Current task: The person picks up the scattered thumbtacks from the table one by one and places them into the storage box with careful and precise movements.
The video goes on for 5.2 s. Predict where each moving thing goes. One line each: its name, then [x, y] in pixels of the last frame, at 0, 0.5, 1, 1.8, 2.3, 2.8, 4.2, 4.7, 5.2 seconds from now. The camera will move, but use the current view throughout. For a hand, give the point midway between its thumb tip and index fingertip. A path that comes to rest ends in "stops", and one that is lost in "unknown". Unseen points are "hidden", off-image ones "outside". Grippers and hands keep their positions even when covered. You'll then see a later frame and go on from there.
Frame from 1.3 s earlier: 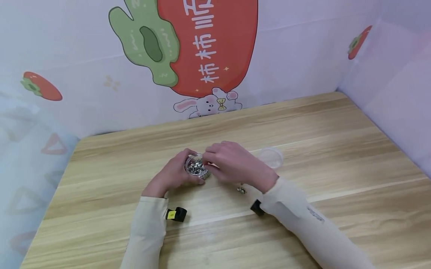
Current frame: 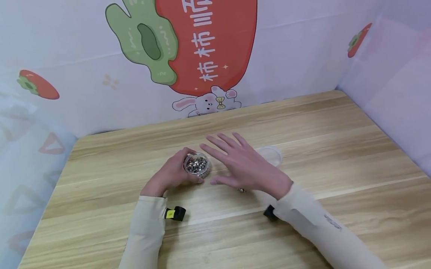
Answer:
silver thumbtack: hidden hidden [243, 189] [242, 186] [240, 167] [195, 153] hidden hidden hidden
right hand: [203, 165] [233, 177] [240, 190] [241, 188] [236, 171] [193, 158] [228, 169] [228, 184] [238, 196]

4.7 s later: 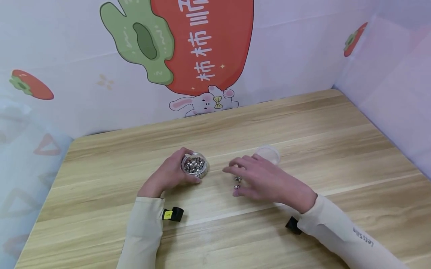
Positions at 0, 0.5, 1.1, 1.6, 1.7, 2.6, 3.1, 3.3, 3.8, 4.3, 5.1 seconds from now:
silver thumbtack: hidden hidden [239, 171] [214, 167] [205, 162] hidden hidden hidden hidden hidden hidden
silver thumbtack: [241, 178] [241, 178] [241, 178] [241, 178] [241, 178] [241, 178] [241, 178] [241, 178] [241, 178] [239, 180] [234, 167]
right hand: [225, 184] [236, 196] [236, 176] [211, 171] [201, 167] [183, 159] [211, 160] [228, 157] [234, 175] [236, 183] [232, 172]

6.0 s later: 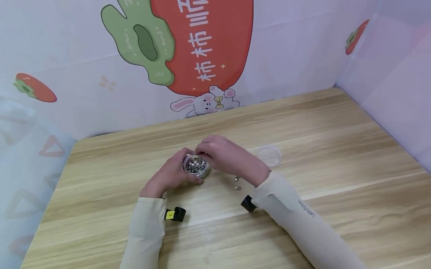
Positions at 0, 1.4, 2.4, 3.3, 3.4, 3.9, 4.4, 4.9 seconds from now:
silver thumbtack: hidden hidden [240, 176] [239, 164] [237, 165] [195, 159] [192, 155] hidden
right hand: [195, 159] [224, 159] [238, 179] [237, 167] [235, 169] [194, 163] [188, 160] [183, 155]

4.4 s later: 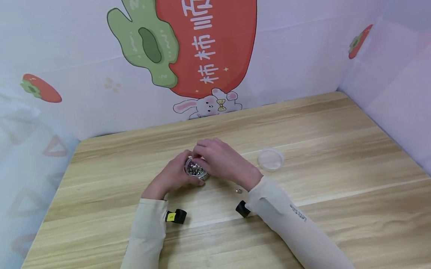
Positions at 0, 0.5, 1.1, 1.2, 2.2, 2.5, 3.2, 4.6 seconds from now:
silver thumbtack: [240, 179] [240, 179] [240, 179] [240, 179] [239, 179] [240, 170] [202, 161] hidden
right hand: [190, 162] [185, 157] [228, 158] [231, 158] [239, 181] [239, 174] [201, 164] [226, 167]

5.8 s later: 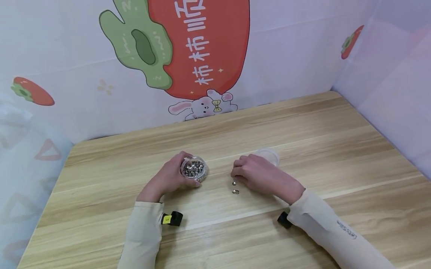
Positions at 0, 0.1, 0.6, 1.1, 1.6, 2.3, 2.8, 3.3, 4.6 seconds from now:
silver thumbtack: [232, 176] [232, 170] [224, 162] [192, 159] hidden hidden hidden hidden hidden
silver thumbtack: [234, 183] [234, 183] [234, 183] [234, 183] [234, 183] [234, 183] [234, 183] [234, 183] [192, 161]
right hand: [232, 178] [232, 174] [222, 167] [189, 164] [180, 162] [224, 166] [228, 182] [232, 184] [187, 164]

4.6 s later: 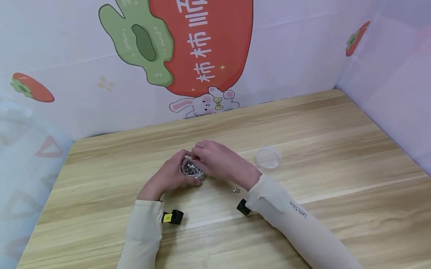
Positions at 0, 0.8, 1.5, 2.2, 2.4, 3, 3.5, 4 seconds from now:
silver thumbtack: [238, 191] hidden hidden [237, 190] [238, 190] [241, 167] [209, 158] [188, 160]
right hand: [188, 162] [202, 169] [229, 182] [235, 194] [236, 193] [240, 173] [207, 162] [182, 162]

